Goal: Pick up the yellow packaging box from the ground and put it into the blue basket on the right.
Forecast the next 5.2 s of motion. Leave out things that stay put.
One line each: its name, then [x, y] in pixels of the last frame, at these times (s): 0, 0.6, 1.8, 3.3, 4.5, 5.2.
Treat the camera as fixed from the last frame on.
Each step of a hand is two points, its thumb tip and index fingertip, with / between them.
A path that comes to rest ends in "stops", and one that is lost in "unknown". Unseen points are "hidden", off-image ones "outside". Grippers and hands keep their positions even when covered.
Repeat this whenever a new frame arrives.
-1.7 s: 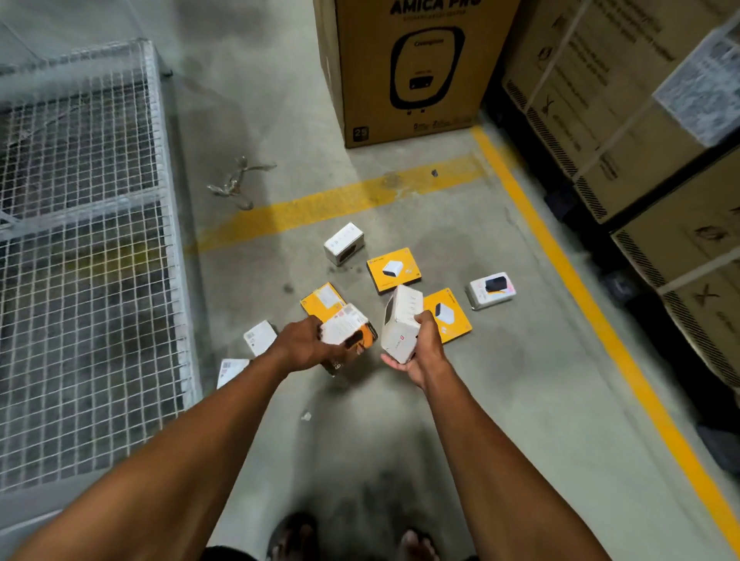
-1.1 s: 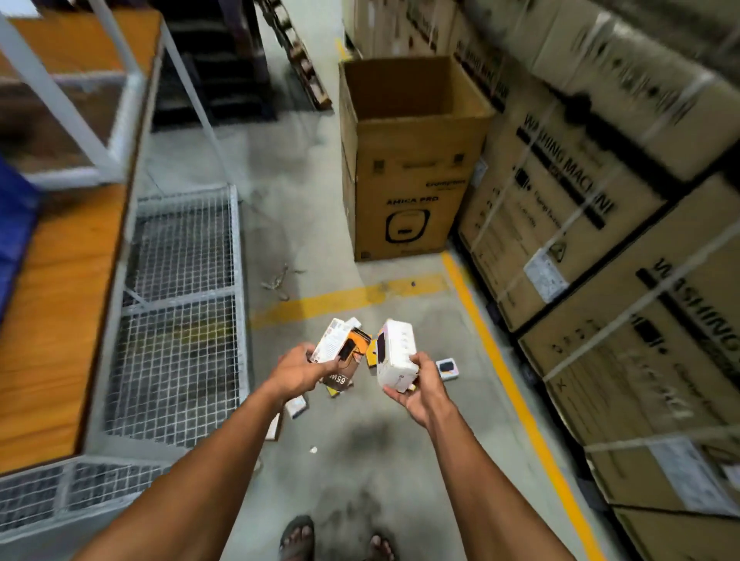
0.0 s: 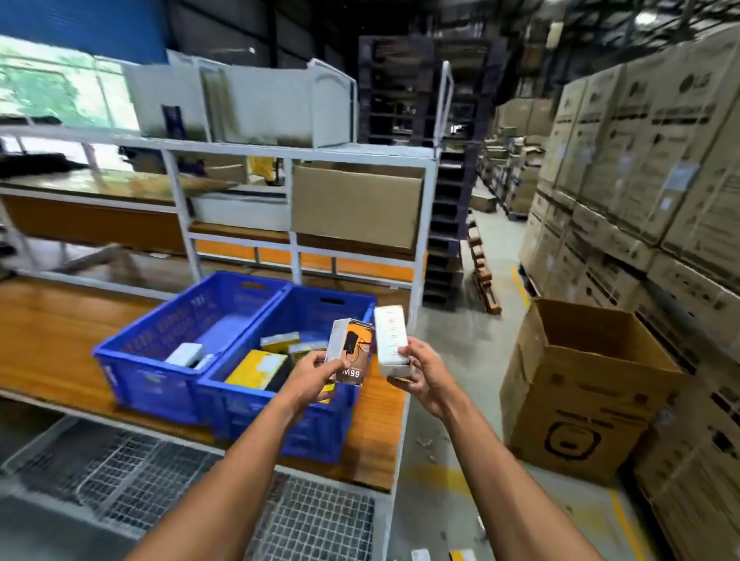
white and orange charger box: [349, 350] [169, 342] [103, 342] stops
white charger box: [392, 340] [213, 323] [157, 340] [148, 314] [152, 319] [163, 347]
left hand: [346, 365]/[339, 362] [166, 351]/[153, 355] [116, 319]/[114, 324] [128, 312]/[134, 317] [130, 312]/[138, 316] [216, 344]/[215, 352]
right hand: [399, 356]/[396, 344] [215, 330]/[226, 321] [176, 328]/[179, 337] [163, 313]/[173, 309] [164, 312]/[171, 315] [232, 344]/[230, 343]

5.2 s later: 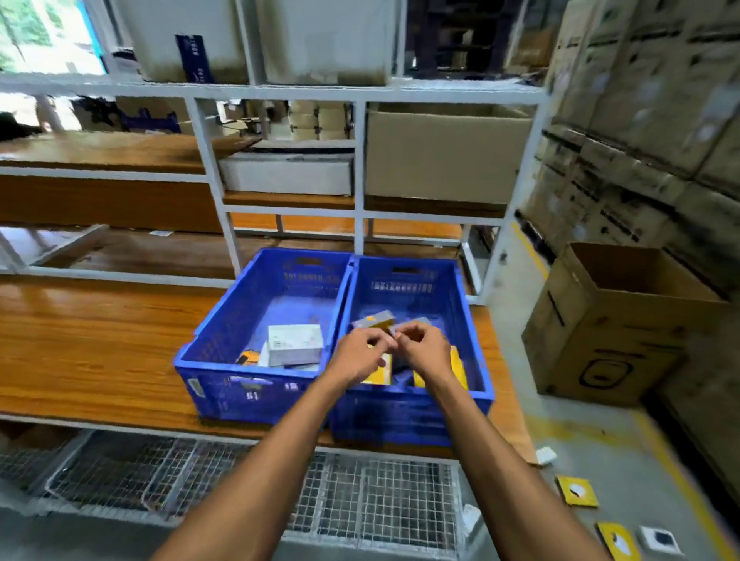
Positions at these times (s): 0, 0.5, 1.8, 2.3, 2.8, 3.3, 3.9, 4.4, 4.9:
white and orange charger box: hidden [470, 516] [470, 516] [470, 516] [477, 516] [471, 514] [508, 513] [568, 463] [578, 399]
white charger box: hidden [495, 504] [495, 504] [495, 504] [497, 509] [491, 506] [541, 516] [619, 477] [669, 395]
left hand: [388, 343]/[394, 353] [619, 476]/[628, 487] [629, 503]/[633, 505] [554, 521]/[550, 517] [500, 530]/[494, 517] [489, 545]/[484, 512] [522, 505]/[514, 503] [580, 456]/[595, 459] [638, 400]/[618, 397]
right hand: [396, 339]/[397, 339] [660, 491]/[666, 489] [695, 521]/[691, 513] [585, 527]/[580, 522] [514, 527]/[518, 511] [498, 527]/[504, 502] [564, 523]/[552, 516] [668, 490]/[637, 485] [737, 394]/[701, 397]

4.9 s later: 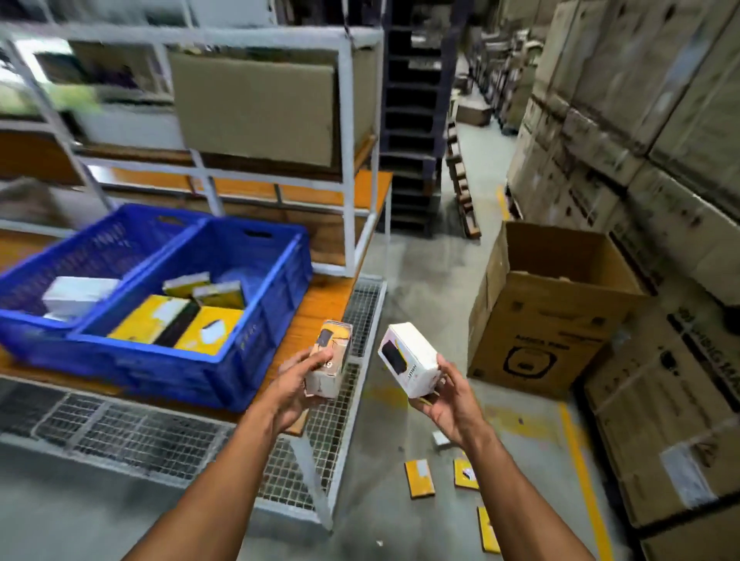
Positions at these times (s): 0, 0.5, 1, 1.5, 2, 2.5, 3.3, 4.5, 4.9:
white and orange charger box: [328, 359] [116, 314] outside outside outside outside hidden hidden hidden
white charger box: [409, 359] [183, 293] [40, 280] [27, 235] [46, 232] [19, 256] [19, 256] hidden hidden
left hand: [333, 359]/[333, 357] [107, 302]/[133, 305] outside outside outside outside [144, 286]/[151, 289] [413, 469]/[415, 469] [451, 441]/[450, 441]
right hand: [432, 357]/[417, 361] [220, 294]/[221, 290] [70, 278]/[87, 282] [27, 219]/[66, 239] [44, 219]/[76, 237] [48, 217]/[76, 230] [190, 285]/[199, 290] [493, 534]/[493, 539] [519, 494]/[523, 498]

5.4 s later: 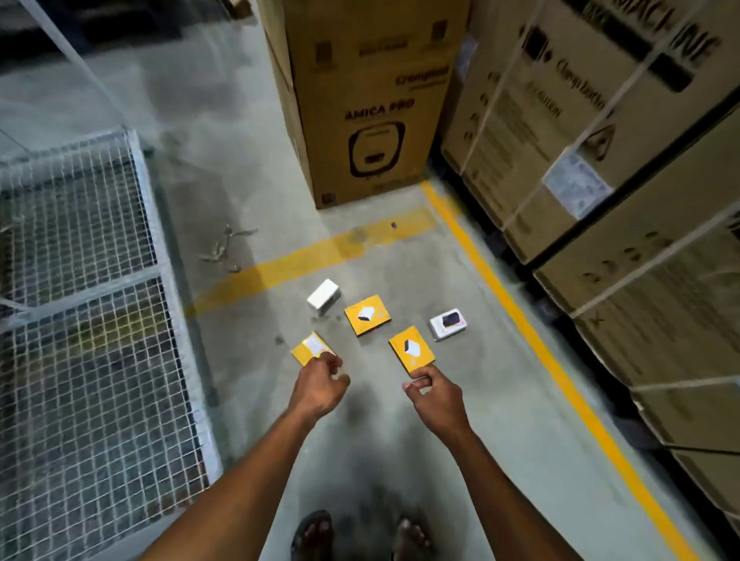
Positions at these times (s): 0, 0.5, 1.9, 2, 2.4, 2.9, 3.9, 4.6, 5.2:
flat yellow box: [311, 349] [322, 356] [347, 343] [345, 348] [345, 356] [322, 301] hidden hidden hidden
flat yellow box: [412, 349] [411, 353] [387, 341] [392, 351] [408, 360] [443, 297] hidden hidden hidden
left hand: [345, 377]/[340, 365] [342, 377]/[328, 356] [350, 342]/[348, 339] [343, 344]/[351, 346] [331, 349]/[350, 347] [303, 283]/[335, 283] unknown
right hand: [406, 385]/[411, 380] [386, 372]/[397, 363] [383, 345]/[387, 344] [394, 348]/[388, 351] [428, 360]/[405, 358] [497, 302]/[449, 295] unknown

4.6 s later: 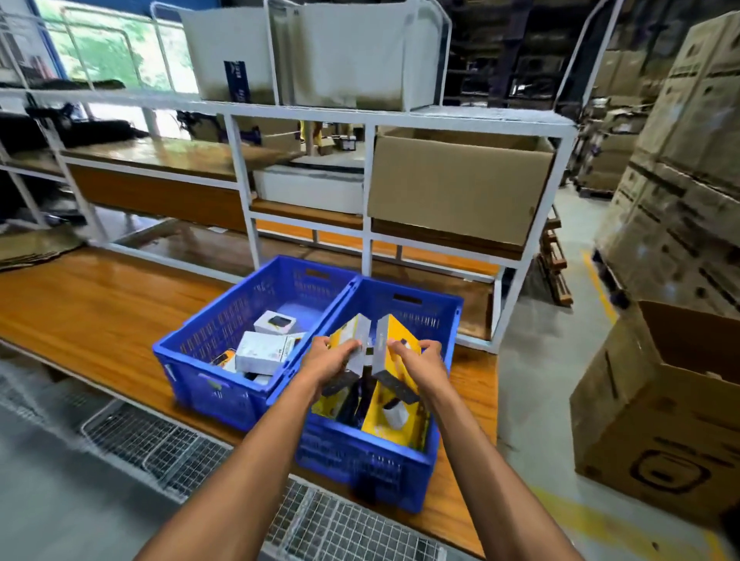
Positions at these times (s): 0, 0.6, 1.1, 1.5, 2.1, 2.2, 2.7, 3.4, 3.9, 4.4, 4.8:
left hand: [359, 337]/[337, 344] [367, 333]/[371, 336] [462, 434]/[465, 441] outside outside outside outside outside outside outside/[561, 547] outside/[552, 538]
right hand: [392, 337]/[416, 344] [406, 342]/[405, 344] [490, 473]/[488, 471] outside outside outside outside outside outside outside outside

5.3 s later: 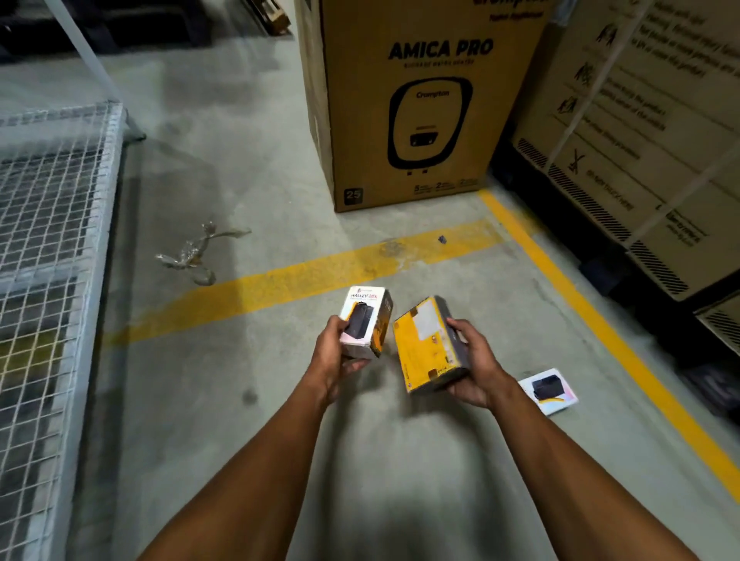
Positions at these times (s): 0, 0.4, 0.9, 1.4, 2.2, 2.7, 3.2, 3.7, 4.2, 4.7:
flat yellow box: [430, 344] [476, 319] hidden hidden hidden hidden hidden hidden hidden hidden
white charger box: [365, 322] [343, 311] hidden hidden hidden hidden hidden hidden hidden hidden
left hand: [346, 326]/[364, 328] [314, 315]/[340, 312] unknown
right hand: [442, 322]/[419, 338] [535, 272]/[467, 290] unknown

